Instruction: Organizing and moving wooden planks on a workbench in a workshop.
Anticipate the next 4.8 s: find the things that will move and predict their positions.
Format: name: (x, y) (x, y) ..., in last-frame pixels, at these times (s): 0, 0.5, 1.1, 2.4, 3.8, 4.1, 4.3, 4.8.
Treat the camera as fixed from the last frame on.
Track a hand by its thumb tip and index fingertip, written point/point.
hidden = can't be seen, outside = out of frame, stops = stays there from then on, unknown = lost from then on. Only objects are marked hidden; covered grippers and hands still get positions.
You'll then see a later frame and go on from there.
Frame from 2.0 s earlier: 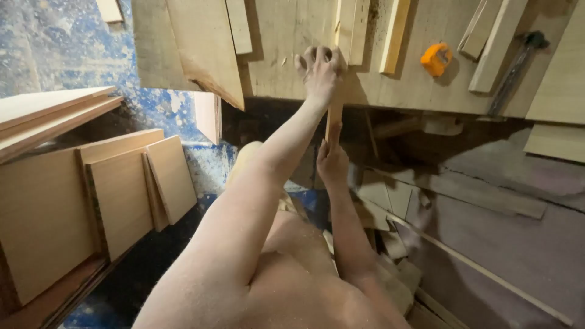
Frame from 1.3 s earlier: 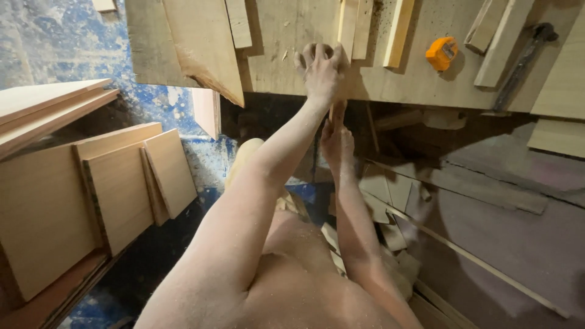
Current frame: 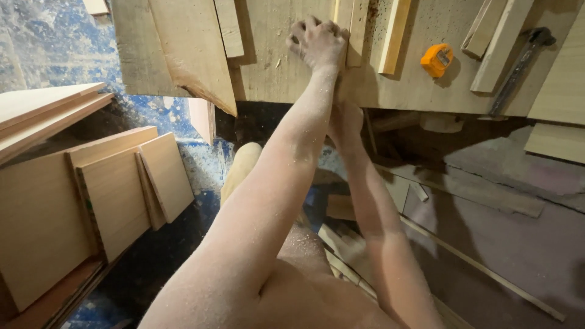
narrow wooden strip: (342, 27) (339, 23) (340, 4) (404, 51) stops
wide wooden plank: hidden hidden hidden hidden (332, 100) (415, 204) (438, 174) (312, 133)
left hand: (341, 32)/(338, 34) (330, 41)/(332, 44) (329, 27)/(334, 30) outside (300, 147)/(306, 86) (391, 225)/(394, 200) (389, 227)/(392, 192) (302, 126)/(291, 104)
right hand: (330, 110)/(333, 114) (324, 92)/(333, 103) (325, 80)/(337, 47) (452, 65)/(478, 62) (354, 197)/(361, 183) (489, 292)/(492, 282) (409, 250)/(407, 238) (326, 193)/(324, 187)

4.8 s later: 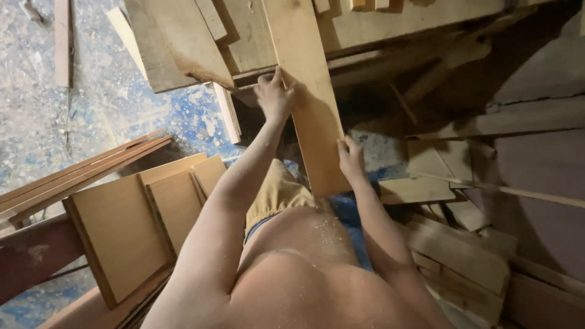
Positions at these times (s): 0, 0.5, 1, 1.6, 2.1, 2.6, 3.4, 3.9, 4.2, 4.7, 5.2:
wide wooden plank: (306, 87) (305, 67) (301, 54) (298, 41) (295, 31) (290, 16) (287, 3) outside outside outside outside
left hand: (297, 85)/(281, 68) (276, 72)/(277, 42) (269, 61)/(273, 24) (266, 46)/(269, 8) (260, 38)/outside (255, 16)/outside (260, 10)/outside (287, 75)/(272, 7) (285, 65)/outside (279, 43)/outside (271, 34)/outside
right hand: (337, 140)/(335, 138) (330, 104)/(329, 115) (326, 89)/(327, 102) (330, 118)/(319, 75) (333, 95)/(317, 73) (330, 78)/(316, 60) (319, 74)/(303, 25) (312, 70)/(299, 13) (309, 58)/(296, 2) (306, 42)/outside (305, 33)/outside

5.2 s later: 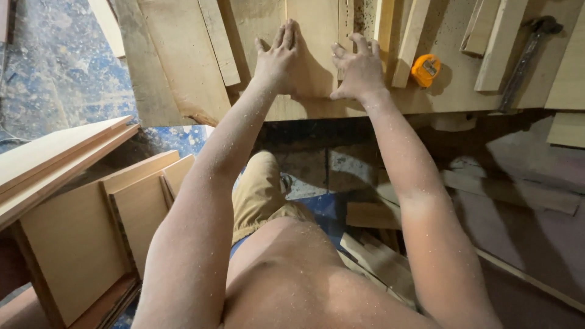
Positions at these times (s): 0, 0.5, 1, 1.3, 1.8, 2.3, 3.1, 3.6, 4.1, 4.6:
wide wooden plank: (314, 41) (311, 35) (311, 23) (310, 4) outside outside outside outside outside outside
left hand: (294, 97)/(298, 27) (295, 71)/(292, 38) (283, 62)/(295, 23) (283, 50)/(294, 4) (282, 46)/outside (293, 38)/outside (290, 20)/outside (295, 17)/outside (296, 10)/outside (293, 6)/outside
right hand: (327, 98)/(331, 57) (325, 87)/(331, 42) (327, 73)/(332, 26) (327, 59)/(333, 8) (330, 48)/(335, 10) (331, 41)/(335, 1) (333, 22)/outside (334, 21)/outside (332, 15)/outside (333, 10)/outside

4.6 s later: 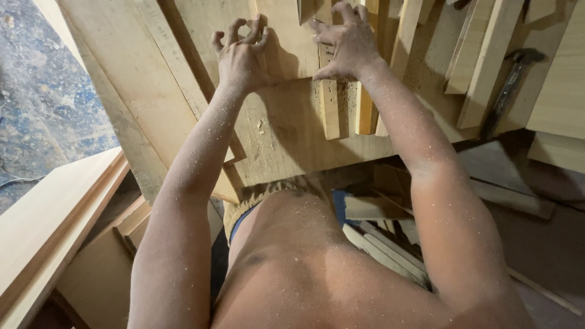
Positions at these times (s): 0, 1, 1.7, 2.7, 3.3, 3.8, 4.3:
wide wooden plank: (285, 35) (281, 19) (279, 7) outside outside outside outside
left hand: (274, 85)/(269, 29) (265, 64)/(265, 6) (270, 48)/outside (273, 35)/outside (266, 27)/outside outside outside
right hand: (314, 78)/(315, 37) (310, 60)/(310, 17) (309, 46)/(313, 3) (305, 28)/outside (306, 21)/outside (308, 16)/outside outside

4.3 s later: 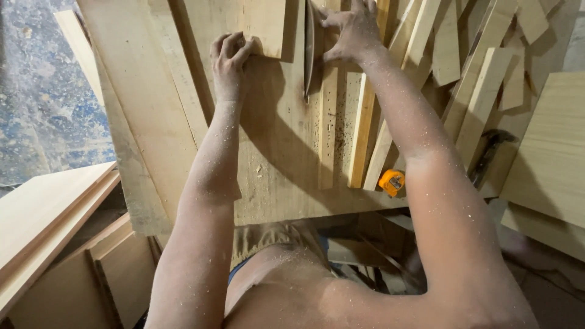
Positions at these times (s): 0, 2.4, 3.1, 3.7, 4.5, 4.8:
wide wooden plank: (263, 26) outside (247, 75) (279, 221) (308, 217) (310, 217)
narrow wooden strip: (319, 32) (407, 94) (378, 149) stops
left hand: (246, 52)/(254, 42) (264, 43)/(229, 22) (256, 132)/(235, 130) (282, 279)/(267, 257) (289, 220)/(295, 198) (305, 230)/(299, 200)
right hand: (318, 60)/(322, 20) (464, 42)/(493, 7) (351, 209)/(370, 199) (298, 272)/(300, 267) (317, 280)/(318, 270) (318, 269)/(317, 259)

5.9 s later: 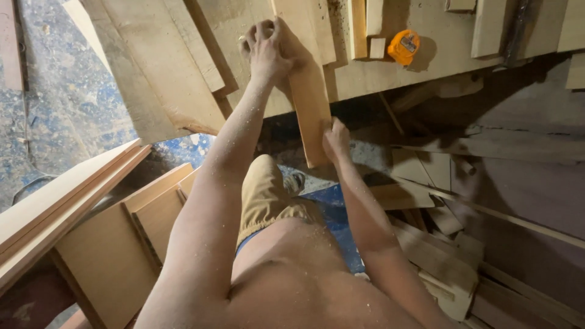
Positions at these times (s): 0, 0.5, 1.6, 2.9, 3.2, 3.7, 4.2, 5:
wide wooden plank: (305, 71) (305, 73) (304, 57) (300, 29) (300, 29) (297, 19) (295, 6) outside
left hand: (299, 60)/(278, 16) (286, 86)/(286, 47) (271, 43)/(284, 6) (272, 38)/(283, 5) (274, 32)/(283, 1) (270, 22)/outside (266, 5)/outside (270, 1)/outside
right hand: (327, 115)/(324, 124) (331, 142)/(331, 108) (338, 110)/(318, 78) (322, 88)/(310, 34) (320, 85)/(307, 29) (318, 76)/(306, 20) (317, 62)/(305, 6) (314, 52)/outside

